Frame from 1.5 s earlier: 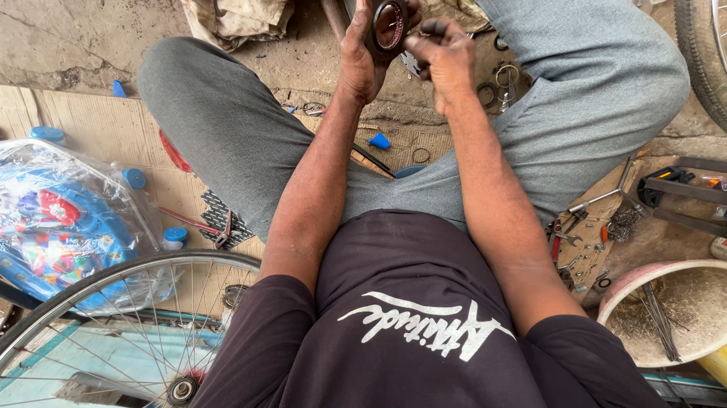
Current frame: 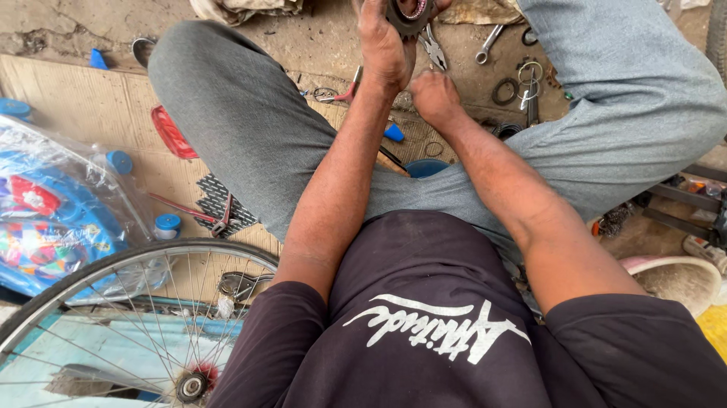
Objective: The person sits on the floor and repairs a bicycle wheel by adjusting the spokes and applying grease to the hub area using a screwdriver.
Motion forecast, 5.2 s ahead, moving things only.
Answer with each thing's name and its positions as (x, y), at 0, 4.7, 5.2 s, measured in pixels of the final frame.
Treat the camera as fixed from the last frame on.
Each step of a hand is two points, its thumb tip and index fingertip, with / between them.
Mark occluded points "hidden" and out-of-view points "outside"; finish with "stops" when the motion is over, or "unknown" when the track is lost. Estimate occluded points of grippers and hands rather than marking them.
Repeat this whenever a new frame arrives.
right hand: (421, 90)/(418, 90) (298, 64)/(295, 66) (292, 76)/(291, 78)

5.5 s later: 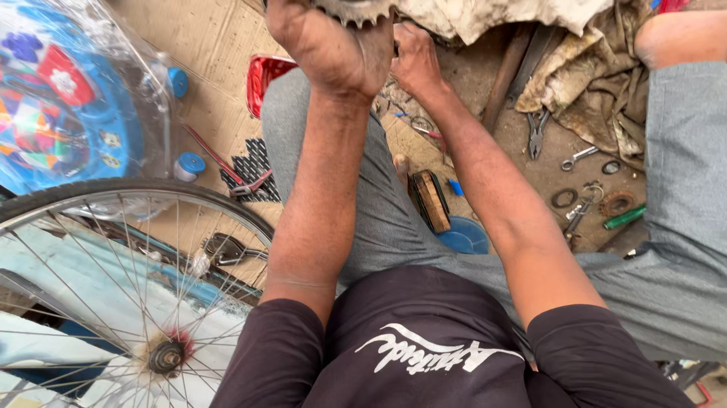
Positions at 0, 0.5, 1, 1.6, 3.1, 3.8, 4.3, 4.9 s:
toothed metal freewheel sprocket: hidden outside outside outside (581, 115) (545, 116) (542, 123) (541, 120)
right hand: (374, 45)/(390, 48) (372, 28)/(380, 19) (357, 31)/(350, 14) (646, 151)/(628, 158) (544, 112)/(537, 116) (562, 135)/(565, 118) (559, 128)/(560, 114) (550, 131)/(556, 119)

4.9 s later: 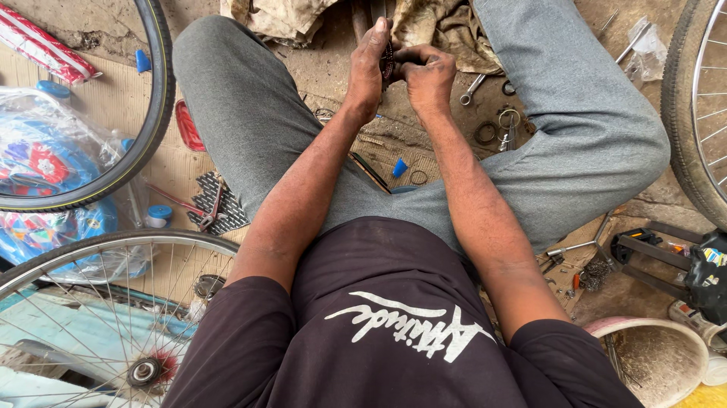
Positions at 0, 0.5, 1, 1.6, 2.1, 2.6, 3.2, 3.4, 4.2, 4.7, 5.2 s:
toothed metal freewheel sprocket: (387, 62) (388, 62) (389, 60) (388, 57) (394, 66) (552, 83) (635, 200) (609, 219) (559, 207) (559, 207) hidden
spoked bicycle wheel with dusty tan tire: (699, 102) (699, 102) (699, 102) (699, 102) (699, 102) (699, 102) hidden hidden hidden outside hidden
left hand: (377, 27)/(394, 26) (375, 32)/(395, 24) (373, 30)/(395, 22) (357, 26)/(396, 19) (357, 22)/(392, 13) (366, 3)/(414, 3) (416, 22)/(439, 34) (426, 35)/(445, 48) (428, 53)/(437, 64) (425, 44)/(435, 54) (422, 54)/(431, 60)
right hand: (404, 66)/(398, 54) (401, 62)/(405, 51) (402, 58)/(408, 49) (397, 58)/(415, 37) (385, 102)/(396, 34) (508, 89)/(576, 36) (588, 199)/(663, 185) (567, 214)/(629, 201) unknown

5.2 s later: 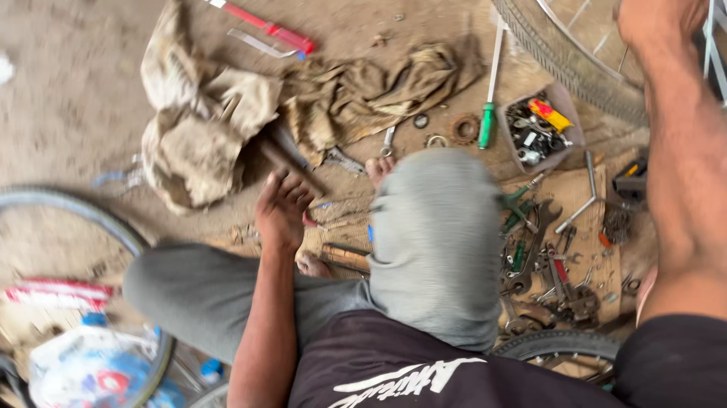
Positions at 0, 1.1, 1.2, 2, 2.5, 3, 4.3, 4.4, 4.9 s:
spoked bicycle wheel with dusty tan tire: hidden (400, 72) (399, 72) (401, 71) (402, 75) (406, 70) (366, 102) (364, 108) (356, 113)
left hand: (270, 181)/(285, 176) (295, 156)/(288, 161) (297, 158)/(290, 162) (301, 159)/(286, 172) (301, 166)/(282, 180) (305, 168)/(284, 175) (294, 191)/(306, 201) (295, 188)/(307, 199) (295, 171)/(305, 182)

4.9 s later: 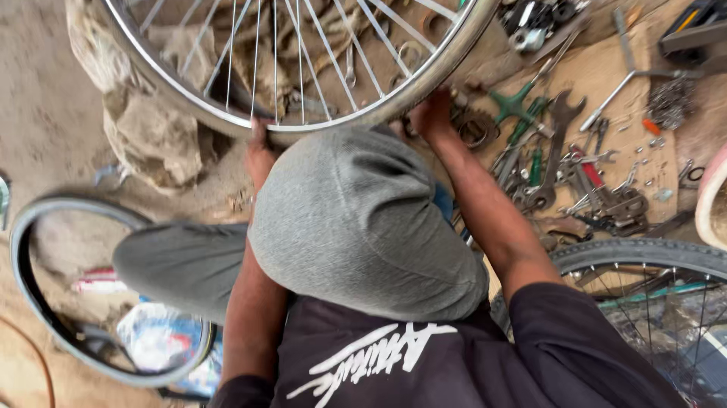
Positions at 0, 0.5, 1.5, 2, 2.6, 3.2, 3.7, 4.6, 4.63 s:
spoked bicycle wheel with dusty tan tire: (298, 40) (295, 21) (290, 19) (294, 21) (333, 63) stops
small metal hub parts: hidden hidden hidden hidden (468, 72) (551, 141) (566, 219) (527, 202) (523, 202)
left hand: (257, 124)/(274, 133) (258, 129)/(274, 130) (257, 123)/(275, 122) (264, 125)/(282, 119) (268, 151)/(279, 150) (288, 265)/(277, 232) (548, 259)/(556, 246) (537, 238)/(538, 219) (535, 241)/(535, 220)
right hand: (412, 89)/(412, 81) (419, 71)/(426, 72) (396, 55)/(397, 46) (390, 73)/(393, 75) (485, 71)/(486, 71) (574, 139)/(572, 98) (717, 249)/(605, 189) (634, 239)/(556, 178) (623, 226)/(548, 177)

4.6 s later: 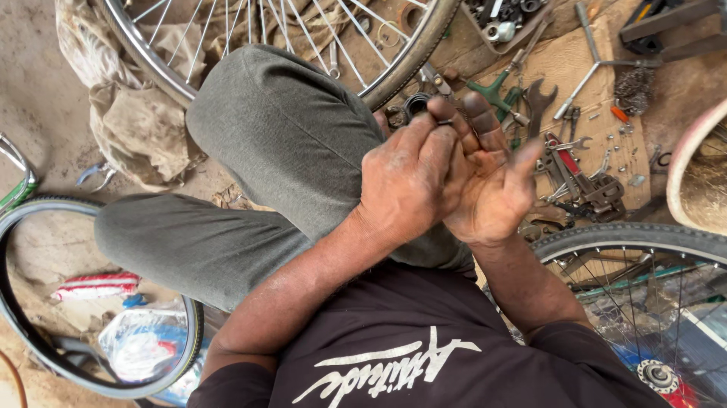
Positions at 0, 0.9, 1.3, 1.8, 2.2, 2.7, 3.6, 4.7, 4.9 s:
small metal hub parts: (449, 125) hidden hidden hidden hidden (224, 173) (243, 251) (259, 261) (259, 252)
left hand: (464, 159)/(456, 132) (131, 214)/(133, 208) (165, 185)/(162, 179) (202, 187)/(207, 176) (198, 186)/(189, 161) (223, 181)/(226, 161) (233, 263)/(236, 253) (274, 262)/(247, 257) (275, 247)/(261, 250)
right hand: (541, 141)/(471, 106) (386, 68)/(385, 54) (395, 65)/(400, 43) (407, 62)/(405, 61) (404, 71)/(404, 65) (446, 70)/(443, 65) (309, 204)/(246, 226) (307, 207)/(248, 233) (297, 205)/(246, 222)

